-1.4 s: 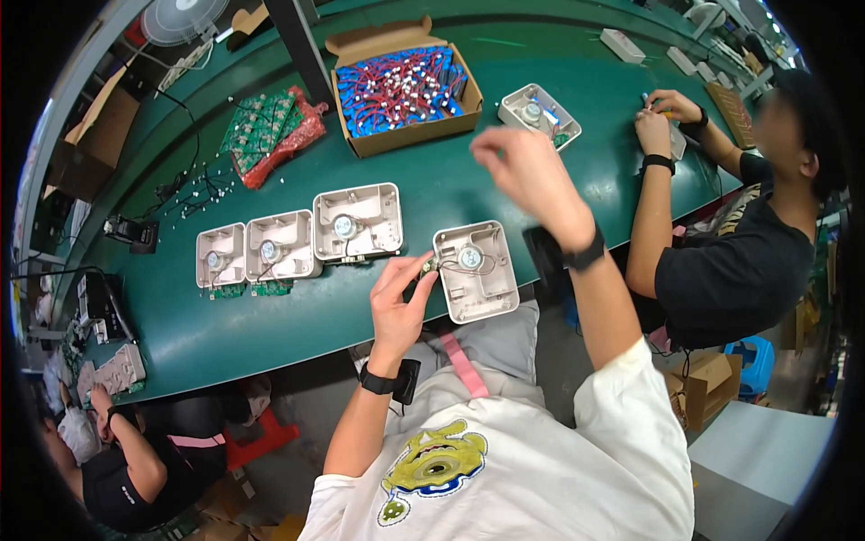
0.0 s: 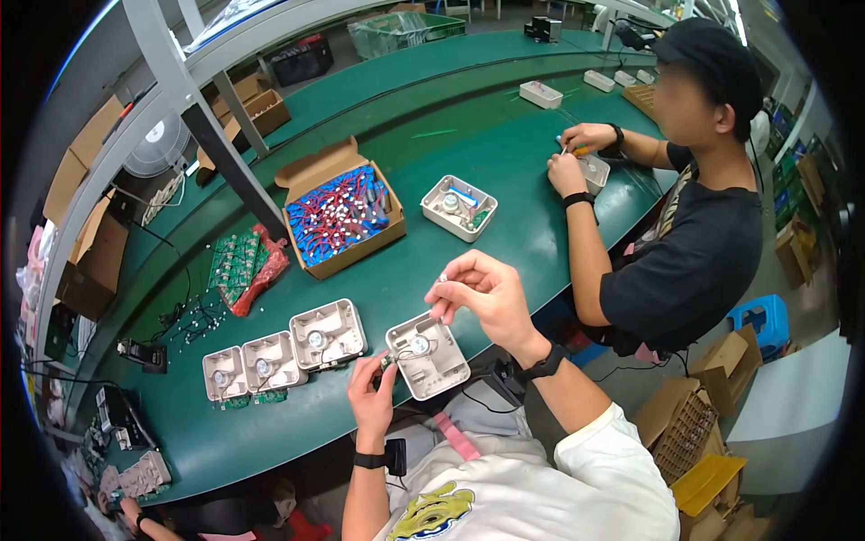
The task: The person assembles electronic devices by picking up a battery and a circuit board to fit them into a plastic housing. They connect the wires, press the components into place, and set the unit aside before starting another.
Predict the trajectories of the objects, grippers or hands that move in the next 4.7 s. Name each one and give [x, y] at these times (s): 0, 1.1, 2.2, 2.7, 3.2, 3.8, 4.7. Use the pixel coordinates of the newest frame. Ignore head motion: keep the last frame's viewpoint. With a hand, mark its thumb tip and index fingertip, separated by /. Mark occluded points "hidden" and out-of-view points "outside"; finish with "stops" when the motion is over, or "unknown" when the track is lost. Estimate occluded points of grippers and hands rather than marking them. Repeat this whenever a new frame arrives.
blue battery with red wire: [441, 316] [434, 324] [456, 327] [449, 333] [447, 331] [443, 337] [438, 330]
small green circuit board: [387, 361] [395, 356] [402, 334] [411, 333] [408, 334] [408, 342] [431, 364]
left hand: [395, 368]/[387, 351] [400, 363]/[392, 346] [408, 336]/[405, 325] [413, 341]/[410, 331] [411, 342]/[410, 330] [410, 346]/[408, 336] [424, 357]/[420, 348]
right hand: [444, 283]/[441, 276] [442, 311]/[424, 308] [442, 296]/[440, 299] [421, 335]/[422, 333] [419, 336]/[422, 335] [415, 338]/[417, 339] [424, 394]/[443, 337]

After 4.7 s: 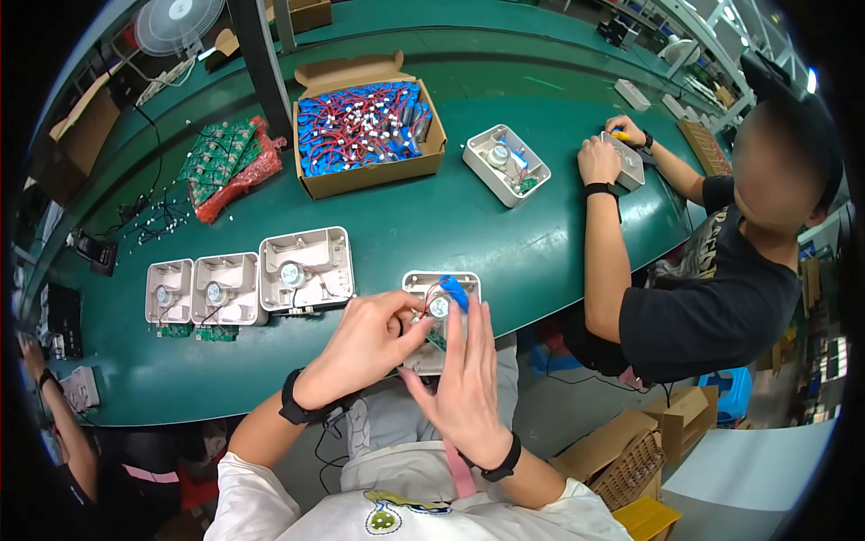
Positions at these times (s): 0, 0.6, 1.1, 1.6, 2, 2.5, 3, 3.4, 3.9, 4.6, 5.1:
white plastic housing with speaker: [441, 319] [450, 299] [459, 209] [469, 194] stops
white plastic housing with speaker: [307, 268] [307, 268] [307, 268] [340, 270] [391, 274] [433, 286] [434, 303] [423, 304] stops
blue battery with red wire: [454, 291] [480, 174] stops
small green circuit board: [432, 335] [445, 335] [480, 222] stops
small green circuit board: [305, 311] [305, 311] [305, 311] [305, 311] [305, 311] [375, 272] [382, 291] [385, 270] [406, 248] [390, 271] [395, 272]
left hand: [424, 323]/[419, 309] [432, 351]/[427, 329] [323, 332]/[316, 306] [340, 328]/[347, 314] [344, 305]/[339, 277] [368, 304]/[373, 286] [370, 309]/[379, 295] [369, 293]/[374, 273] [385, 258]/[387, 245] [378, 280]/[383, 261] [385, 280]/[382, 266]
right hand: [408, 371]/[461, 303] [424, 350]/[487, 285] [461, 259]/[481, 187] [428, 322]/[407, 279] [415, 330]/[402, 322] [437, 262]/[423, 250] [443, 271]/[434, 263] [444, 285]/[436, 275] [394, 336]/[393, 328] [408, 282]/[405, 275] [412, 281]/[412, 277]

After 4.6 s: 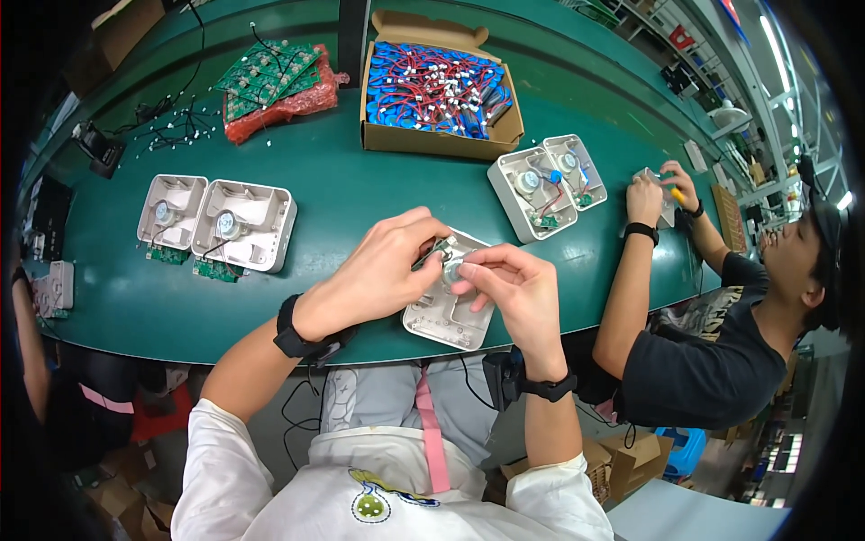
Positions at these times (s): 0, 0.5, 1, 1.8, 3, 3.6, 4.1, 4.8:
small green circuit board: [438, 249] [436, 257] [414, 268] [437, 260] [442, 261] [433, 266] [427, 258] [431, 266]
left hand: [434, 256]/[443, 237] [440, 258]/[440, 242] [433, 263]/[429, 251] stops
right hand: [466, 266]/[463, 259] [469, 267]/[467, 262] [465, 261]/[462, 263] [463, 254]/[461, 260] [456, 251]/[454, 257] [451, 257]/[450, 262] [454, 247]/[455, 251] [508, 112]/[493, 101]

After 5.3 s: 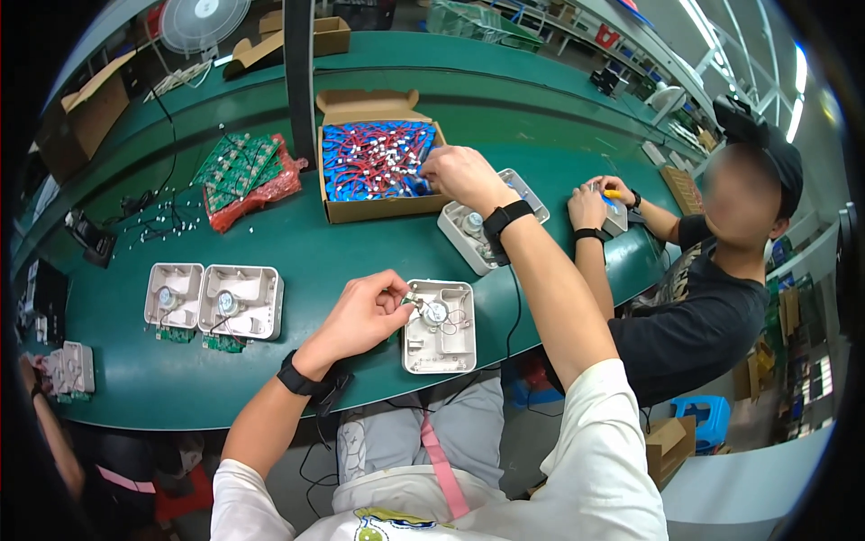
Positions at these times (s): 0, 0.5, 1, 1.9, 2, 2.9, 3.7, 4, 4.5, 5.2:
blue battery with red wire: [422, 184] [443, 169] [505, 336] hidden hidden [457, 303] [460, 314] hidden hidden hidden
right hand: [433, 176]/[422, 174] [462, 110]/[454, 93] [615, 305]/[661, 246] outside/[316, 539] [375, 485]/[361, 472] [476, 260]/[471, 262] [428, 310]/[435, 308] stops

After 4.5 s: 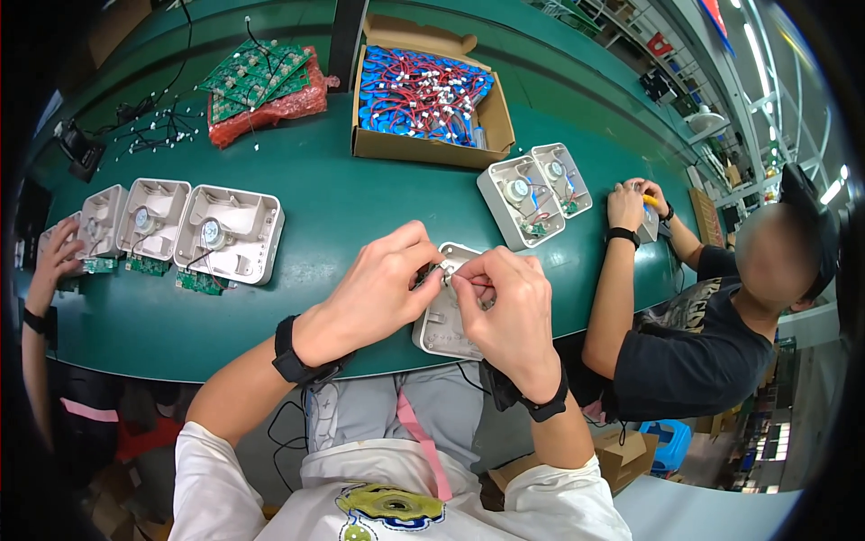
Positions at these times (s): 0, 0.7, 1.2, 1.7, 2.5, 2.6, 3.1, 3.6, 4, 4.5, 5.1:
white plastic housing with speaker: [449, 308] [449, 308] [449, 308] [449, 308] [467, 300] [471, 299] [448, 237] [462, 227] [504, 205] [549, 205] [549, 205]
white plastic housing with speaker: [230, 234] [230, 234] [230, 234] [230, 234] [230, 234] [230, 234] [230, 234] [230, 234] [230, 234] [230, 234] [457, 294]
white plastic housing with speaker: hidden [86, 216] [86, 216] [86, 216] [86, 216] [86, 216] [86, 216] [86, 216] [82, 218] [89, 224] [164, 247]
blue battery with red wire: hidden hidden [485, 286] [481, 283] [560, 197] stops
small green circuit board: [441, 272] [439, 270] [441, 265] [439, 266] [473, 343] [477, 345] hidden hidden hidden hidden hidden
left hand: [435, 277]/[435, 265] [436, 282]/[437, 269] [436, 274]/[441, 261] [436, 277]/[439, 263] [461, 325]/[449, 321] [462, 338]/[452, 330] [368, 403]/[381, 382] [144, 318]/[134, 298] [81, 222]/[66, 201] [89, 232]/[79, 221] [150, 264]/[146, 250]
right hand: [460, 278]/[470, 281] [455, 282]/[464, 280] [453, 275]/[460, 274] [453, 272]/[458, 269] [441, 363]/[529, 303] [442, 364]/[532, 303] [455, 301]/[513, 235] [447, 273]/[489, 260] [498, 238]/[532, 233] [392, 275]/[433, 198] [379, 360]/[385, 295]

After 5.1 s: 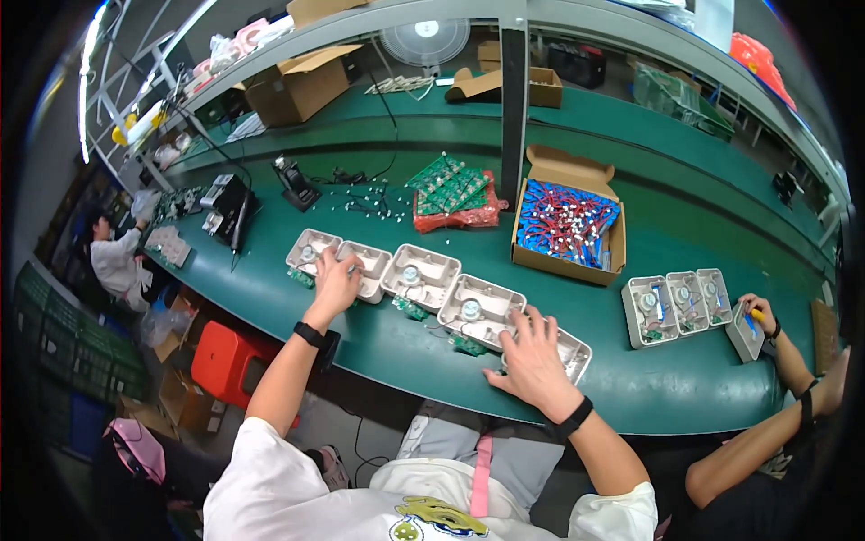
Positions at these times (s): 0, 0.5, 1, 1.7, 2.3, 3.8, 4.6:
white plastic housing with speaker: [554, 354] [573, 350] [575, 358] [588, 368] [557, 365] [520, 352] [519, 359]
white plastic housing with speaker: [420, 277] [420, 277] [433, 285] [416, 262] [377, 271] [459, 279] [486, 278]
white plastic housing with speaker: [365, 270] [368, 261] [363, 273] [343, 234] [320, 244] [408, 246] [413, 235]
white plastic housing with speaker: [312, 252] [312, 252] [312, 252] [312, 252] hidden [399, 261] [421, 257]
left hand: [358, 274]/[358, 265] [400, 272]/[389, 266] [402, 285]/[388, 285] [379, 252]/[370, 253] [344, 259]/[339, 253] [392, 229]/[387, 222] [476, 367]/[476, 349]
right hand: [487, 376]/[505, 336] [517, 381]/[539, 344] [513, 371]/[520, 356] [526, 382]/[534, 370] [494, 377]/[501, 365] [456, 326]/[465, 317] [548, 360]/[556, 334]

